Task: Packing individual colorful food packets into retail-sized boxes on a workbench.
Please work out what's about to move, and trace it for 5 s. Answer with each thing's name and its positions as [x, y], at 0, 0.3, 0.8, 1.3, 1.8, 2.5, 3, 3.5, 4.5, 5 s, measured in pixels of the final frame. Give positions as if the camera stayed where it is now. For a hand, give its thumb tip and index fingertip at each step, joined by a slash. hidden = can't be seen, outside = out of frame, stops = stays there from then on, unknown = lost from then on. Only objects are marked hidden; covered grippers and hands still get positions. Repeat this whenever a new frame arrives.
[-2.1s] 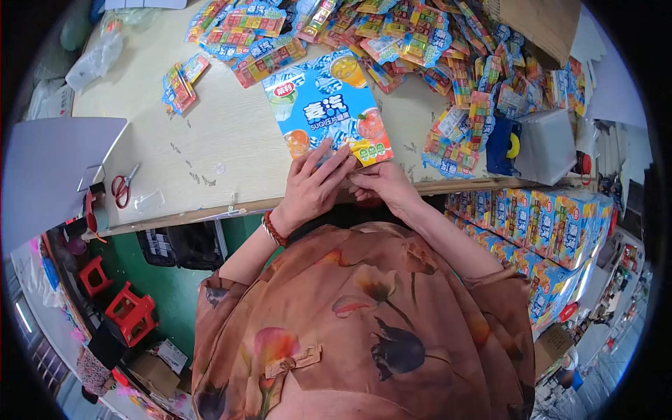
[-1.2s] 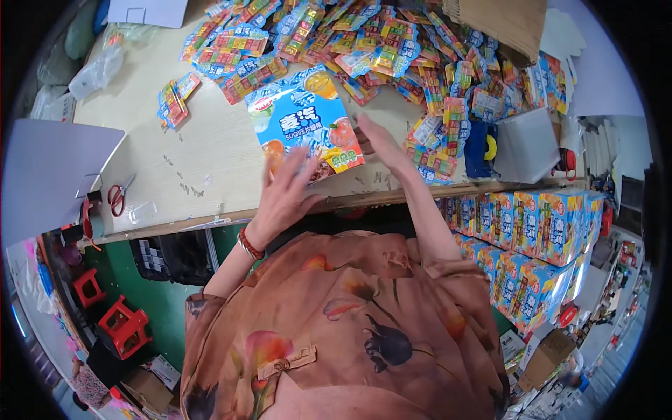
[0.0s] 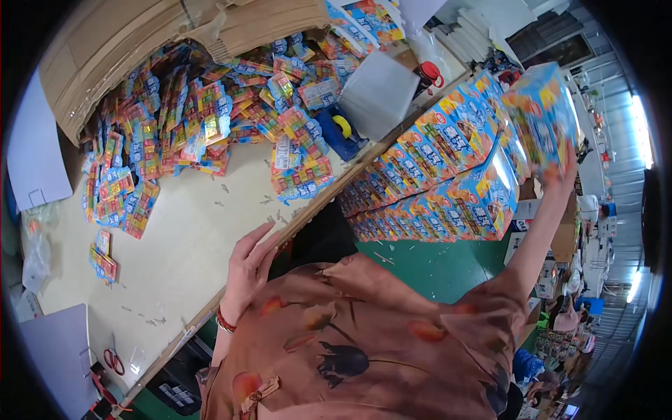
closed blue candy box: [543, 118] [521, 114] [497, 274] [401, 295] [392, 254] [403, 233] [399, 233] [400, 224] hidden hidden
left hand: [272, 252]/[278, 233] [266, 257]/[271, 239] [314, 227]/[321, 193] [278, 223]/[301, 193] [264, 227]/[276, 200] [262, 224]/[271, 199] [194, 280]/[190, 266] [246, 308]/[246, 292] [303, 225]/[297, 207] [177, 201]/[172, 191]
right hand: [568, 145]/[561, 134] [547, 126]/[540, 121] [520, 322]/[520, 309] [414, 304]/[416, 297] [399, 255]/[408, 261] [379, 261]/[374, 264] [393, 236]/[390, 237] [393, 226]/[388, 225] [389, 246]/[387, 238] [233, 133]/[236, 132]

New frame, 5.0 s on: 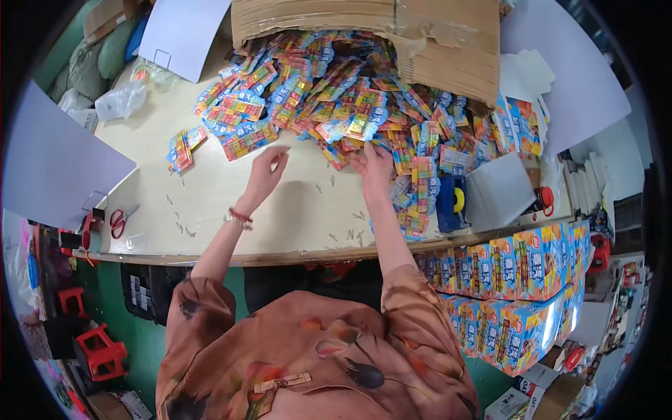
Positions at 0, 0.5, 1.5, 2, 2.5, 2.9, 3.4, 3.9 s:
folding candy box with white interior: hidden hidden [505, 100] [519, 117] [547, 95] [347, 107] [259, 186] [247, 186]
colorful candy packet with white back: [366, 115] [372, 89] [355, 121] stops
left hand: [285, 159]/[287, 149] [314, 96]/[309, 87] [303, 115]/[297, 96] [302, 174]/[311, 160] [317, 155]/[325, 137] [327, 103]/[288, 89] [253, 177]/[228, 162] [240, 207]/[255, 190]
right hand: [368, 142]/[369, 144] [377, 108]/[369, 116] [378, 106]/[384, 98] [486, 132]/[519, 123] [551, 103]/[588, 113] [383, 199]/[352, 186] [294, 179]/[303, 169] [302, 159]/[287, 149]

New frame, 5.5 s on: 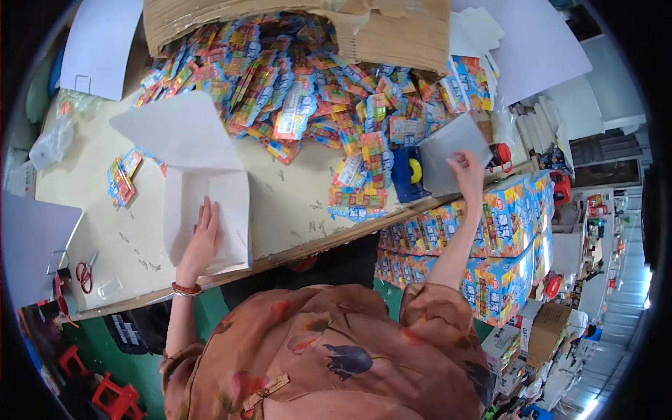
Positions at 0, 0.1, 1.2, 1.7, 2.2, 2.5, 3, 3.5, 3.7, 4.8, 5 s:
folding candy box with white interior: [208, 215] [205, 216] [165, 208] [164, 209] [173, 207] [159, 214] [156, 219] stops
clear plastic tray: [457, 150] [452, 150] [498, 93] [147, 200] [175, 212] [162, 218] [163, 227] stops
stack of colorful candy packets: hidden hidden hidden hidden hidden hidden hidden [229, 95] [229, 93] [250, 164] [245, 167]
left hand: [224, 235]/[214, 202] [220, 237]/[214, 204] [181, 215]/[157, 185] [149, 205]/[118, 191] [203, 219]/[192, 199] [184, 217]/[172, 205] [230, 103]/[228, 96] [220, 107]/[221, 110] [210, 115]/[213, 118] [248, 200]/[239, 187] [241, 203]/[231, 175]
right hand: [446, 156]/[451, 150] [446, 162]/[449, 156] [517, 118]/[513, 108] [142, 151]/[135, 149] [175, 169]/[166, 164] [278, 91]/[276, 84] [259, 60]/[250, 46] [247, 82]/[230, 63] [252, 76]/[240, 64] [246, 136]/[245, 149] [240, 140]/[241, 154]

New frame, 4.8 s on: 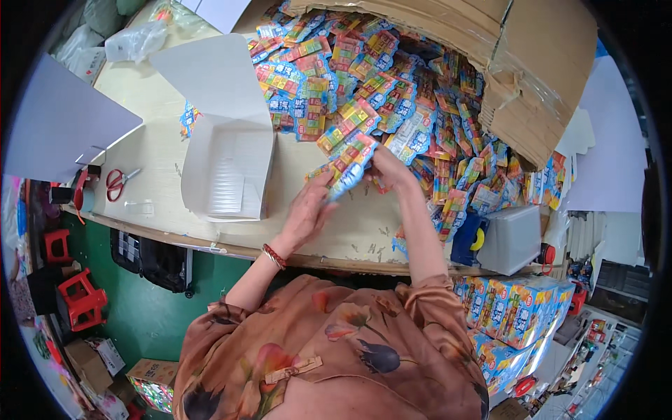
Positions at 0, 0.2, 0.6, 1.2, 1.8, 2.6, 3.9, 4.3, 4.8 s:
stack of colorful candy packets: [348, 165] [340, 164] [348, 128] [357, 87] [358, 82] [357, 114] [383, 170] [352, 203] [343, 204]
colorful candy packet with white back: [412, 134] [412, 134] [412, 134] [412, 134] [371, 153] [347, 199] [365, 207] [338, 234] [336, 221]
left hand: [331, 198]/[330, 183] [319, 195]/[325, 167] [329, 155]/[333, 126] [351, 108]/[346, 84] [357, 111]/[341, 79] [353, 142]/[340, 114] [351, 224]/[343, 205] [318, 226]/[316, 209] [304, 212]/[305, 194]
right hand: [355, 137]/[347, 147] [348, 138]/[340, 149] [401, 121]/[417, 112] [382, 95]/[411, 76] [396, 109]/[411, 99] [381, 116]/[391, 104] [384, 201]/[401, 154] [372, 228]/[358, 178] [369, 213]/[337, 182]

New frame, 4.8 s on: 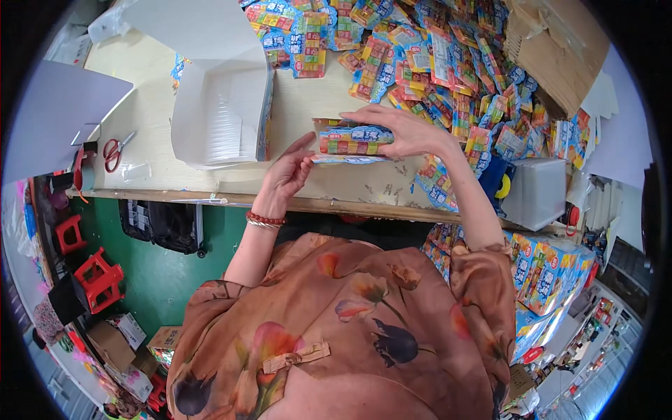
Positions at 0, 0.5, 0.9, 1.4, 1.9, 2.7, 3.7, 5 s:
stack of colorful candy packets: [353, 140] [350, 138] [361, 135] [363, 149] [352, 156] [348, 156] [349, 157] [343, 161]
left hand: [311, 152]/[311, 133] [307, 142]/[302, 132] [353, 162]/[321, 92] [347, 173]/[315, 100] [341, 184]/[324, 115] [336, 181]/[306, 111] [335, 185]/[310, 114] [330, 184]/[318, 137]
right hand: [384, 149]/[345, 115] [373, 165]/[348, 106] [381, 157]/[371, 94] [396, 134]/[381, 128] [415, 158]/[401, 123] [387, 159]/[384, 137] [388, 153]/[385, 138] [408, 165]/[412, 154]

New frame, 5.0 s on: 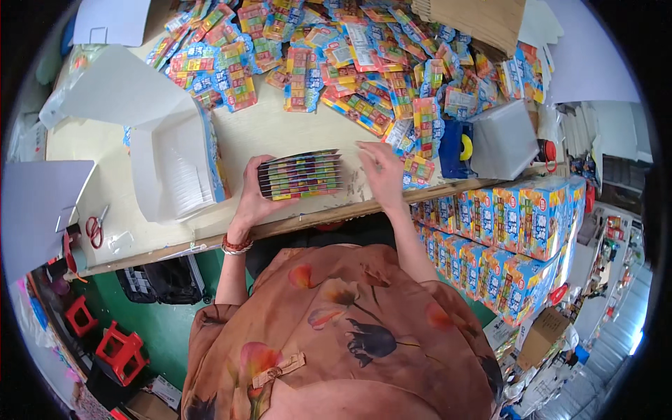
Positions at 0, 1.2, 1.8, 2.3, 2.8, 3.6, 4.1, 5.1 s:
stack of colorful candy packets: [300, 175] [300, 174] [298, 173] [299, 177] [305, 178] [302, 195] [165, 174] [194, 178]
colorful candy packet: [416, 172] [438, 134] [405, 139] [391, 147] [295, 153] hidden hidden hidden
left hand: [295, 201]/[270, 160] [294, 198]/[268, 157] [295, 198]/[267, 157] [296, 203]/[273, 161] [300, 206]/[250, 146] [295, 224]/[265, 175] [164, 203]/[133, 162] [190, 193]/[182, 154]
right hand: [362, 159]/[363, 147] [435, 141]/[433, 133] [388, 148]/[408, 139] [388, 162]/[402, 146] [297, 151]/[292, 140] [351, 155]/[327, 134] [213, 151]/[220, 108] [222, 173]/[220, 177]

